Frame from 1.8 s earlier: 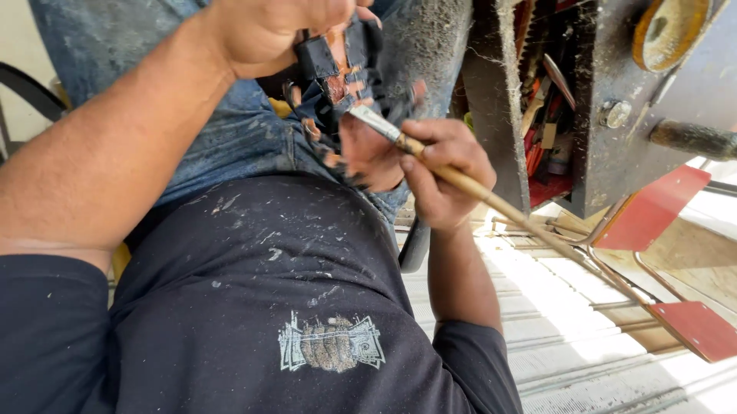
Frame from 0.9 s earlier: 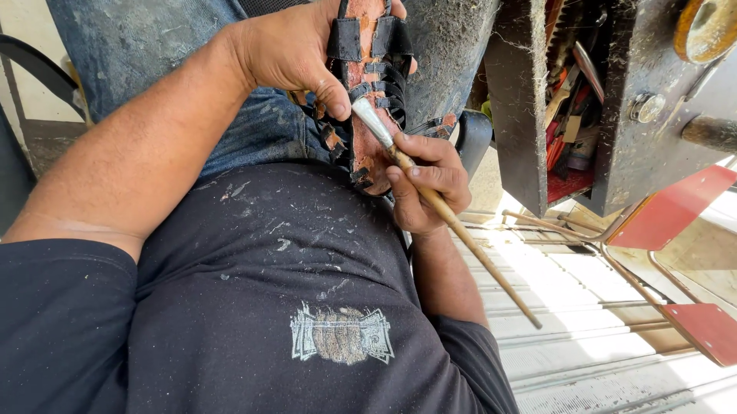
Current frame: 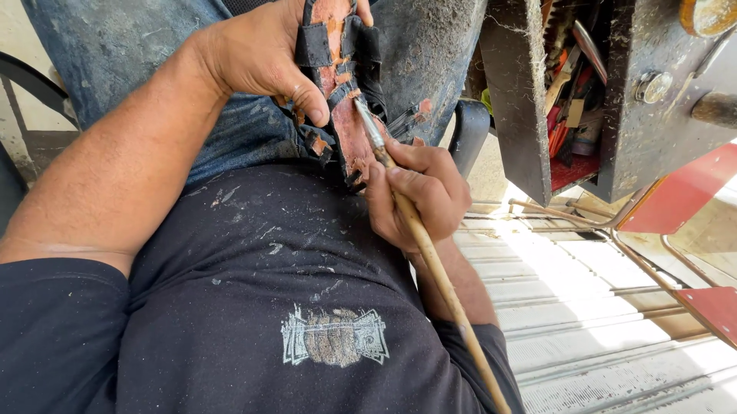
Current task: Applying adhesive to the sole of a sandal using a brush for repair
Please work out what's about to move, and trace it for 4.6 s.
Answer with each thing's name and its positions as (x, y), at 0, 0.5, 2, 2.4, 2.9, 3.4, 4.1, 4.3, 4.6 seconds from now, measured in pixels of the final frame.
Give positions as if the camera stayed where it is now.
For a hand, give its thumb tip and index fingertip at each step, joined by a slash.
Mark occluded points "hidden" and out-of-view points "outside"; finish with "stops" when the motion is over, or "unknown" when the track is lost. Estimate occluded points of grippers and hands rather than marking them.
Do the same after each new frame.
black strappy sandal with reddish sole: (342, 90) (340, 94) (341, 100) (343, 103) (342, 87) (364, 61) (406, 13) (410, 28) (391, 26)
long wooden-handled brush: (433, 258) (461, 261) (470, 228) (528, 222) (547, 211) (589, 97) (536, 37) (536, 37) (526, 25)
left hand: (324, 126)/(355, 44) (322, 127)/(361, 24) (318, 127)/(362, 40) (318, 116)/(340, 75) (326, 97)/(351, 44) unknown
right hand: (368, 163)/(395, 177) (410, 178)/(435, 193) (394, 186)/(410, 189) (424, 191)/(439, 190) (454, 190)/(471, 190) (411, 118)/(438, 102) (414, 59)/(469, 44) (429, 62)/(480, 42) (458, 40)/(473, 37)

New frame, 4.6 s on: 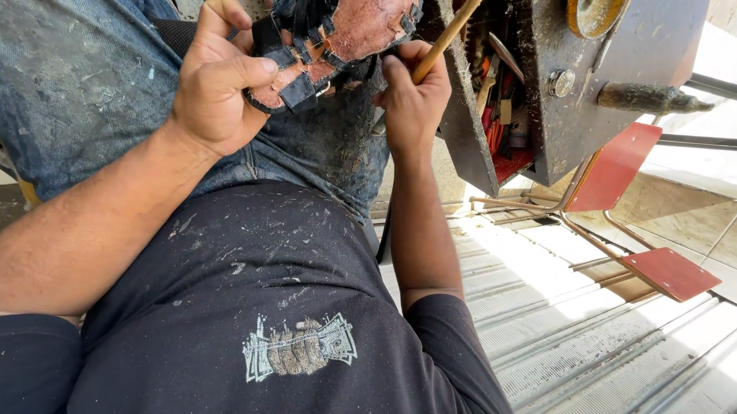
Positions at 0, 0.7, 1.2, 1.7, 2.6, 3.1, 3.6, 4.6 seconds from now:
black strappy sandal with reddish sole: (326, 52) (313, 60) (321, 68) (326, 59) (363, 58) (366, 69) (350, 51) (324, 31)
long wooden-handled brush: (443, 41) (441, 50) (406, 52) (411, 54) (415, 64) (418, 66) (532, 92) outside
left hand: (270, 74)/(243, 31) (263, 84)/(248, 48) (282, 100)/(292, 80) (310, 102)/(301, 96) (346, 117)/(341, 111) (364, 98)/(348, 96) (359, 97)/(379, 76) (348, 106)/(381, 84)
right hand: (389, 59)/(401, 55) (391, 78)/(401, 63) (366, 84)/(383, 65) (375, 83)/(387, 65) (370, 83)/(388, 65) (380, 75)/(389, 63) (545, 78)/(500, 74) outside

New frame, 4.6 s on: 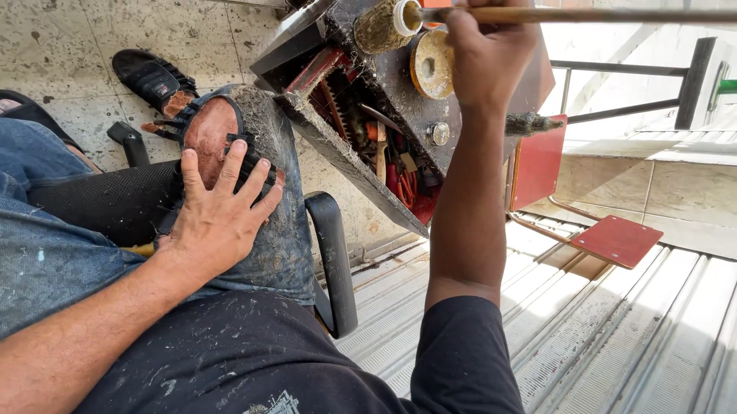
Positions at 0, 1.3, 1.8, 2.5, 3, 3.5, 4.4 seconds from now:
black strappy sandal with reddish sole: (210, 159) (211, 185) stops
long wooden-handled brush: (576, 15) (414, 213) (424, 203) (419, 209) (423, 207) (416, 217) (420, 208)
left hand: (254, 213)/(280, 184) (256, 222)/(285, 193) (258, 222)/(288, 196) (256, 219)/(289, 193) (264, 216)/(271, 208) stops
right hand: (456, 15)/(458, 17) (317, 191)/(324, 193) (320, 190)/(324, 194) (322, 188)/(331, 192) (317, 197)/(322, 201) (316, 201)/(320, 207) (323, 187)/(328, 193)

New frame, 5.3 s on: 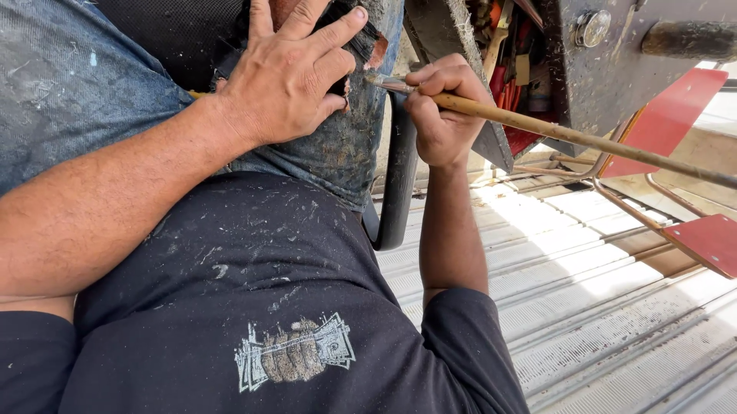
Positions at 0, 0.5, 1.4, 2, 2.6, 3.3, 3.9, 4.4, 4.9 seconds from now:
black strappy sandal with reddish sole: (286, 14) (283, 18) (280, 20) (283, 16) (281, 23) (287, 8) outside outside (340, 54)
long wooden-handled brush: (547, 129) (507, 153) (504, 157) (523, 139) (520, 137) (577, 108) outside outside (728, 64)
left hand: (342, 105)/(344, 72) (347, 93)/(350, 67) (345, 95)/(348, 66) (345, 94)/(349, 67) (346, 93)/(347, 77) (347, 94)/(350, 74) (352, 95)/(345, 93) (348, 88)/(348, 89) (337, 80)/(330, 93)
right hand: (414, 94)/(423, 98) (399, 95)/(401, 106) (399, 101)/(401, 111) (415, 74)/(421, 85) (410, 83)/(414, 93) (431, 58)/(435, 68) outside outside (664, 26)/(686, 3)

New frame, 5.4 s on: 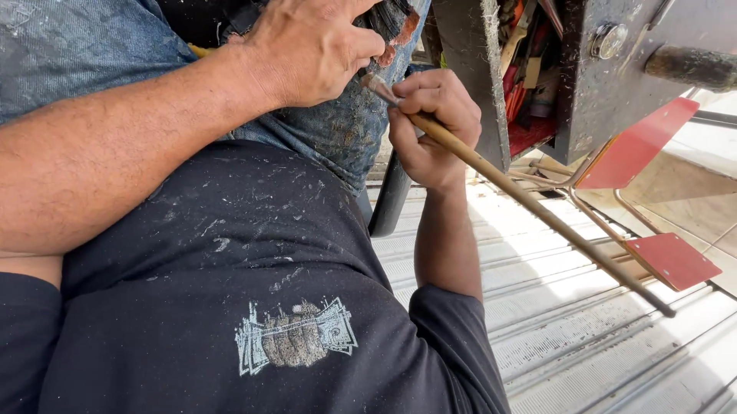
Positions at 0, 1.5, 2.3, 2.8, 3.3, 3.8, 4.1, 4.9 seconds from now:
black strappy sandal with reddish sole: (380, 21) (381, 20) (383, 16) (381, 25) (380, 22) (372, 6) outside outside
long wooden-handled brush: (507, 186) (493, 184) (488, 182) (536, 197) (514, 180) (531, 163) (528, 144) (537, 134)
left hand: (367, 57)/(363, 59) (370, 55)/(364, 59) (376, 51)/(368, 57) (373, 52)/(362, 58) (375, 52)/(368, 55) (382, 50)/(372, 54) (386, 59)/(378, 55) (386, 53)/(368, 55)
right hand: (397, 105)/(404, 112) (393, 101)/(395, 110) (394, 100)/(398, 109) (401, 116)/(402, 123) (415, 83)/(418, 94) (422, 85)/(424, 98) (433, 55)/(437, 69) (432, 35)/(437, 46)

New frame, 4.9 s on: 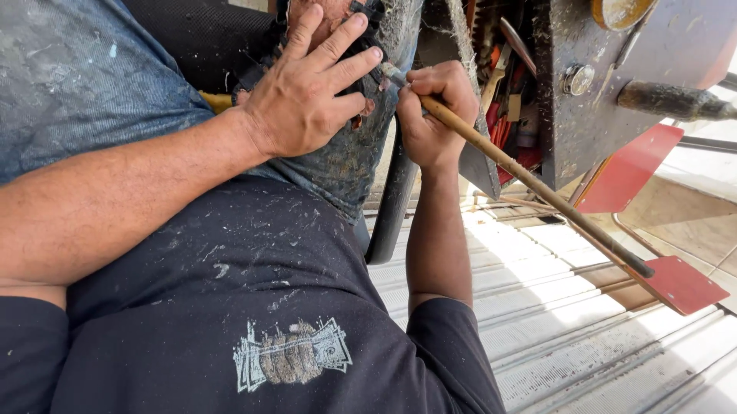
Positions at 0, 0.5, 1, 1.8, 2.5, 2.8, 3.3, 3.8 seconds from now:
black strappy sandal with reddish sole: (317, 40) (319, 43) (317, 42) (249, 11) (260, 81) (270, 115) (272, 101) outside
long wooden-handled brush: (509, 164) (498, 172) (616, 138) (617, 105) stops
left hand: (370, 98)/(355, 100) (315, 94)/(318, 48) (328, 74)/outside outside (212, 123)/(235, 18) (192, 116)/(259, 83) (216, 119)/(255, 47) (256, 23)/outside
right hand: (410, 82)/(414, 91) (411, 90)/(413, 98) (550, 125)/(574, 128) (522, 114)/(547, 110) (373, 126)/(375, 73) (375, 128)/(377, 100) (364, 149)/(368, 124) (287, 156)/(342, 115)

